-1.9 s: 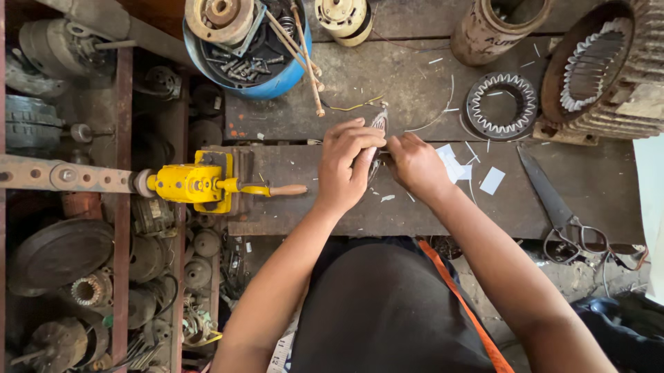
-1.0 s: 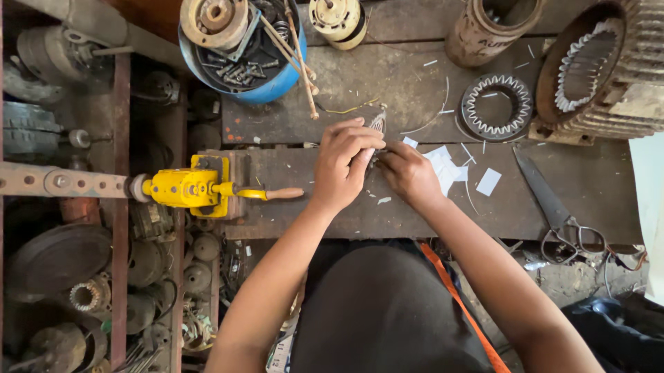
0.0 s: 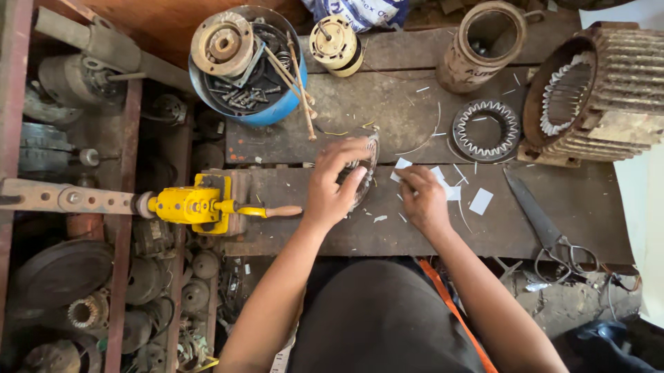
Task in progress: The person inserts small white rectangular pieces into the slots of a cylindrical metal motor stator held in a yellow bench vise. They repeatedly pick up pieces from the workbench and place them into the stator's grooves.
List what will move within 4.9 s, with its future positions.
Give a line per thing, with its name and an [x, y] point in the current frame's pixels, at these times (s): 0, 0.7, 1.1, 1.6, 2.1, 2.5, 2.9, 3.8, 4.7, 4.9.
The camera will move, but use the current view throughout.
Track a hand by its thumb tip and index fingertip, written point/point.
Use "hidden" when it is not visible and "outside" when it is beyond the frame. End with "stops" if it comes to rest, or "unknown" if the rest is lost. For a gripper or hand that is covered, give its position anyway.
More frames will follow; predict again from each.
small ribbed grey metal stator: [359, 171] [368, 170] [366, 169] [369, 171] [376, 164] stops
small white insulation paper piece: [402, 167] [406, 170] [423, 199] [438, 224] [433, 221] [433, 229] [419, 230] [413, 237] [411, 228] [412, 239]
left hand: [362, 171]/[366, 156] [385, 199]/[359, 165] [382, 185]/[367, 162] [375, 159]/[368, 160] [410, 194]/[397, 170] [407, 215]/[410, 212] [405, 211]/[406, 211] [400, 231]/[399, 235] [398, 219]/[398, 203] [403, 222]/[408, 214]
right hand: [403, 184]/[397, 171] [404, 169]/[416, 162] [416, 202]/[422, 193] [434, 223]/[436, 212] [426, 217]/[427, 206] [423, 219]/[426, 216] [416, 221]/[423, 211] [406, 233]/[412, 225] [423, 219]/[421, 204] [422, 226]/[417, 221]

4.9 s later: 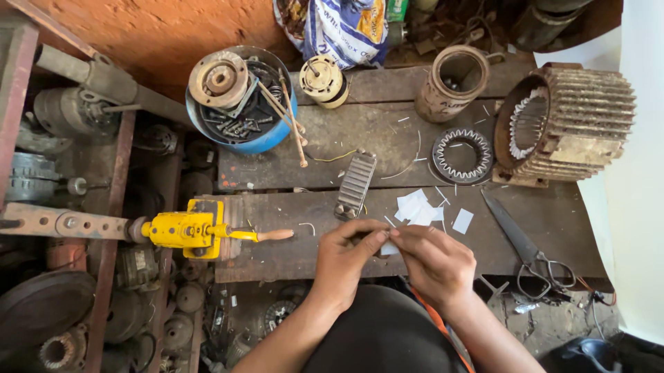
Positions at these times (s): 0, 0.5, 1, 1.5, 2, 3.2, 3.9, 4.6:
small white insulation paper piece: [389, 245] [391, 242] [396, 254] [404, 254] [401, 274] [421, 235] [399, 247] [413, 288]
left hand: [383, 237]/[387, 229] [382, 235]/[382, 234] [393, 248]/[389, 242] [397, 255]/[393, 257] [403, 252]/[407, 244] [415, 226]/[411, 229] [389, 239]/[388, 234] [345, 229]/[336, 231]
right hand: [400, 240]/[395, 234] [392, 246]/[398, 233] [405, 246]/[415, 244] [401, 253]/[410, 243] [409, 276]/[416, 265] [422, 227]/[430, 229] [392, 247]/[402, 234] [426, 285]/[435, 290]

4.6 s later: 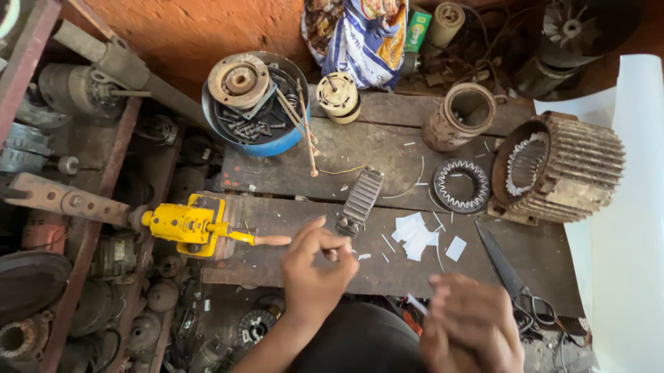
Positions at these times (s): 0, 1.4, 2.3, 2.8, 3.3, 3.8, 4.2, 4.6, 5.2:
small ribbed grey metal stator: [360, 201] [360, 201] [360, 201] [360, 201] [360, 211] [358, 215] [360, 217] [354, 216] [350, 221]
small white insulation paper piece: [417, 305] hidden [390, 259] [384, 255] hidden hidden hidden hidden hidden
left hand: [349, 242]/[342, 243] [396, 241]/[394, 239] [381, 262]/[380, 252] [368, 222]/[363, 218] [362, 219]/[355, 193] [359, 232]/[350, 206] [362, 235]/[353, 209] [359, 234]/[351, 207] [352, 237]/[344, 225]
right hand: [430, 303]/[438, 308] [406, 241]/[405, 229] [400, 261]/[399, 245] [390, 261]/[393, 249] [362, 231]/[361, 228] [364, 240]/[360, 229] [364, 239]/[366, 228] [362, 233]/[363, 228] [407, 238]/[412, 227]

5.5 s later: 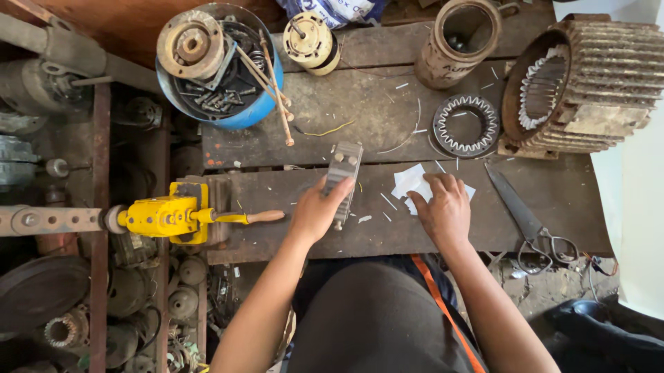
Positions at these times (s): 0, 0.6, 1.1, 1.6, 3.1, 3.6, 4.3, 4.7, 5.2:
small white insulation paper piece: hidden [419, 185] [433, 173] [438, 174] [382, 234] [394, 235] [419, 220] [394, 235] [391, 233]
left hand: [348, 183]/[342, 185] [343, 175]/[328, 166] [340, 195]/[318, 176] [396, 226]/[387, 204] [378, 220]/[379, 212] [384, 237]/[384, 239] [390, 227]/[395, 219] [389, 223]/[391, 216] [386, 218]/[384, 215]
right hand: [412, 195]/[426, 177] [417, 184]/[428, 178] [438, 177]/[439, 172] [445, 183]/[442, 177] [391, 222]/[394, 220] [391, 235]/[400, 229] [428, 220]/[429, 210] [407, 227]/[411, 218] [398, 228]/[402, 219]

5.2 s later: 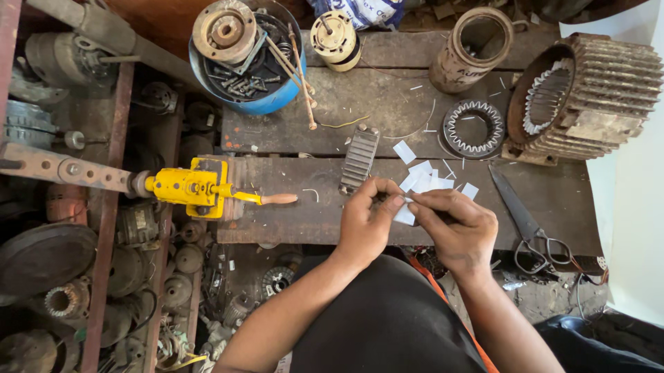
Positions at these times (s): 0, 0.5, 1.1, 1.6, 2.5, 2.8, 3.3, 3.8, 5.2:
small white insulation paper piece: [406, 211] [406, 206] [420, 226] [428, 218] [450, 196] [457, 208] [397, 190] [409, 207] [380, 222]
left hand: [401, 199]/[398, 196] [403, 194]/[402, 191] [416, 219]/[415, 217] [427, 223]/[419, 196] [434, 193]/[430, 189] [449, 203]/[439, 203] [379, 197]/[384, 188] [401, 212]/[406, 192] [371, 227]/[370, 219]
right hand: [413, 205]/[417, 197] [417, 205]/[424, 200] [425, 238]/[429, 229] [431, 207]/[431, 202] [443, 194]/[445, 180] [461, 199]/[468, 196] [411, 202]/[425, 184] [415, 206]/[417, 194] [397, 229]/[391, 217]

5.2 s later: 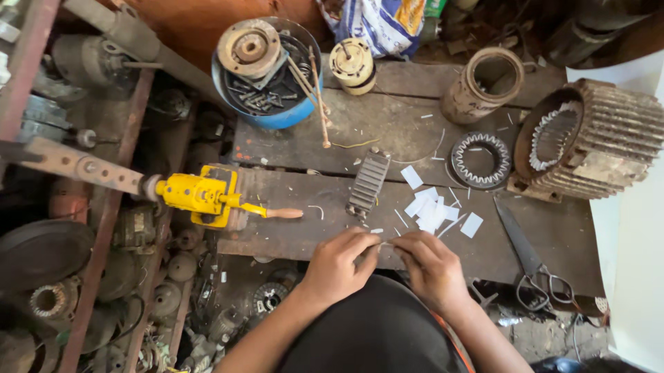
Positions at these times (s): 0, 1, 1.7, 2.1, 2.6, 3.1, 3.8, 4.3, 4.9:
small ribbed grey metal stator: [368, 183] hidden [384, 172] [382, 170] [379, 165] [385, 165] [380, 164] [379, 167] [369, 184]
left hand: [377, 248]/[377, 240] [391, 165]/[392, 147] [387, 168]/[391, 152] [387, 169]/[390, 151] [388, 168]/[390, 151] [388, 169]/[390, 152] [386, 169]/[389, 152] [387, 170]/[390, 153] [351, 181]/[351, 179]
right hand: [401, 251]/[396, 240] [384, 196]/[387, 184] [385, 198]/[383, 186] [383, 199]/[382, 189] [381, 197]/[380, 186] [379, 196]/[379, 185] [384, 203]/[385, 192] [381, 205]/[379, 192] [415, 201]/[421, 192]

